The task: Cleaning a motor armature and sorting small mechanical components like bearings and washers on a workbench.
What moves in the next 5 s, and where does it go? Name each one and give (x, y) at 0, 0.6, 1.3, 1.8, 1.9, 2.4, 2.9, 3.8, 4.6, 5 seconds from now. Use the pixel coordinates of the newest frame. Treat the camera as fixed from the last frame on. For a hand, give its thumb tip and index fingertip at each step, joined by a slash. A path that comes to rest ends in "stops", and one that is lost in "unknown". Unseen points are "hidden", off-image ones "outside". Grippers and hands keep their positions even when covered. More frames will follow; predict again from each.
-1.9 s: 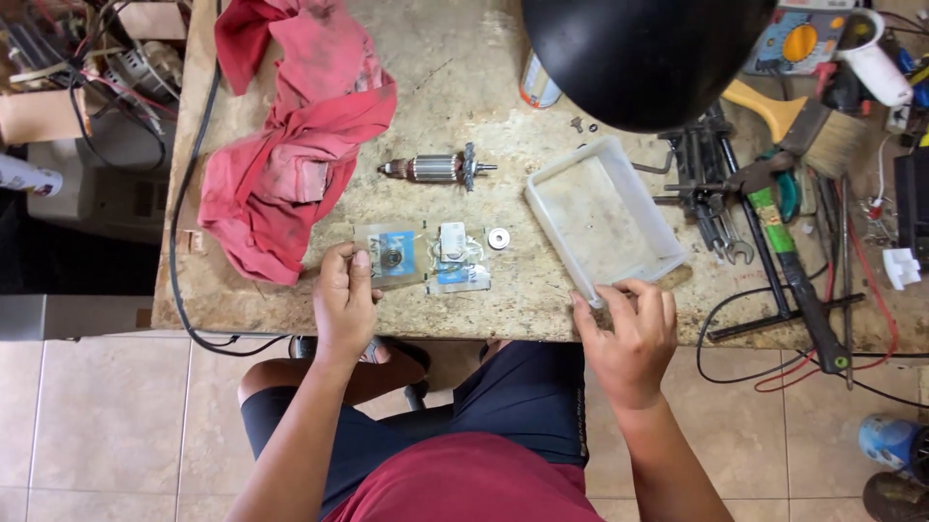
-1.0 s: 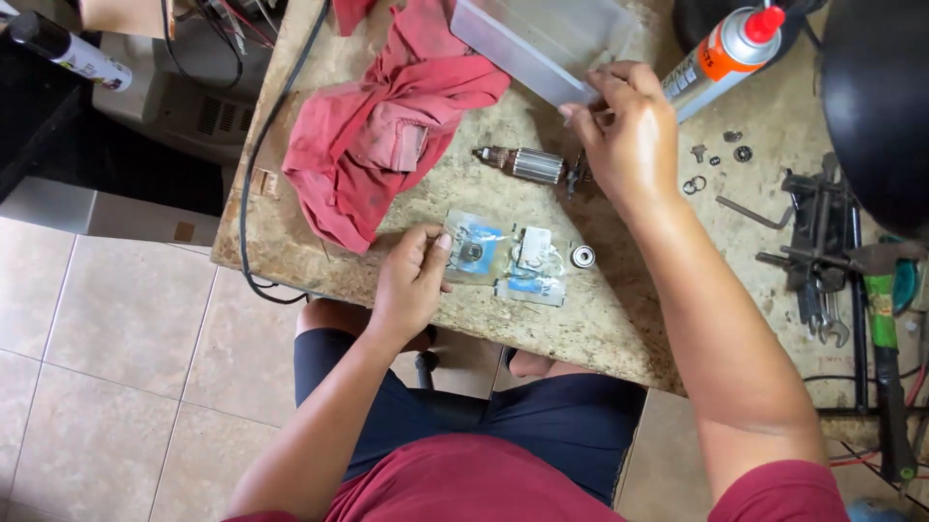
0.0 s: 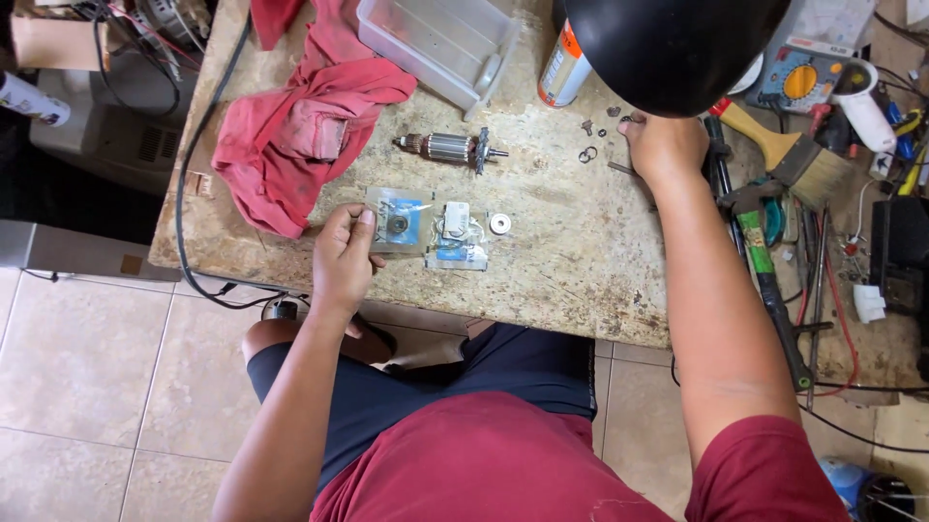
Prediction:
blue and clear bearing packet: (396, 223) (487, 234) (533, 267) (562, 225) stops
blue and clear bearing packet: (459, 248) (459, 248) (459, 248) (459, 248) (459, 248) (459, 248) (466, 243) (460, 244) (440, 248) (433, 248)
small white box: (456, 219) (456, 219) (456, 219) (461, 214) (458, 220) (405, 216) (402, 214) stops
small black bearing: (637, 119) (497, 244) (539, 270) (580, 235) (579, 236) (580, 236) (582, 232) (591, 229) (566, 221) (576, 198)
left hand: (363, 215)/(375, 216) (463, 231)/(472, 232) (512, 253)/(518, 252) (469, 224)/(459, 195) (465, 244)/(452, 204) (417, 225)/(398, 205) (460, 247)/(445, 215) (449, 247)/(443, 217) (426, 240)/(410, 219) (423, 242)/(407, 223)
right hand: (628, 127)/(635, 122) (494, 253)/(501, 235) (534, 277)/(544, 260) (570, 245)/(587, 230) (569, 245)/(587, 230) (571, 245)/(586, 231) (575, 241)/(588, 226) (583, 235)/(592, 222) (563, 229)/(574, 216) (584, 212)/(605, 194)

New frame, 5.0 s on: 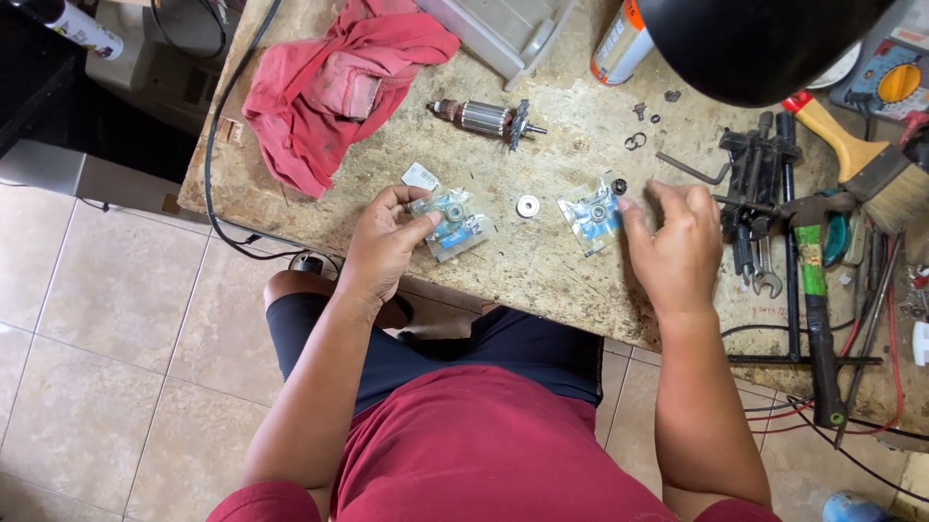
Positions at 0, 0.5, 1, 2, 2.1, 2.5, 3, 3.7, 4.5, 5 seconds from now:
blue and clear bearing packet: (592, 215) (586, 216) (550, 232) (500, 20) stops
blue and clear bearing packet: (454, 225) (488, 245) (508, 257) hidden hidden hidden hidden hidden hidden hidden
red cloth: (334, 87) (334, 87) (334, 87) (344, 54) (344, 65) (301, 18) (315, 27) (298, 17) stops
black bearing puller: (746, 186) (746, 186) (746, 186) (746, 186) (746, 186) (746, 186) (746, 186) (788, 185) (838, 163) (800, 170)
green-handled hammer: (814, 294) (814, 294) (814, 294) (814, 294) (814, 294) (814, 294) (814, 294) (837, 336) (901, 303) (879, 288)
black T-handle wrench: (793, 278) (793, 278) (793, 278) (793, 278) (793, 278) (793, 278) (793, 278) (820, 290) (852, 303) (837, 299)
left hand: (443, 218)/(430, 197) (481, 240)/(471, 217) (503, 233)/(495, 220) (412, 98)/(379, 37) (375, 89)/(369, 46) (262, 6)/outside (297, 48)/outside (421, 210)/(410, 190) (418, 208)/(412, 200) (411, 207)/(408, 203)
right hand: (620, 206)/(647, 188) (575, 231)/(608, 203) (554, 234)/(559, 215) (603, 282)/(620, 255) (610, 282)/(628, 257) (615, 278)/(634, 257) (617, 275)/(635, 258) (741, 256)/(798, 235) (743, 213)/(770, 183) (722, 188)/(734, 182)

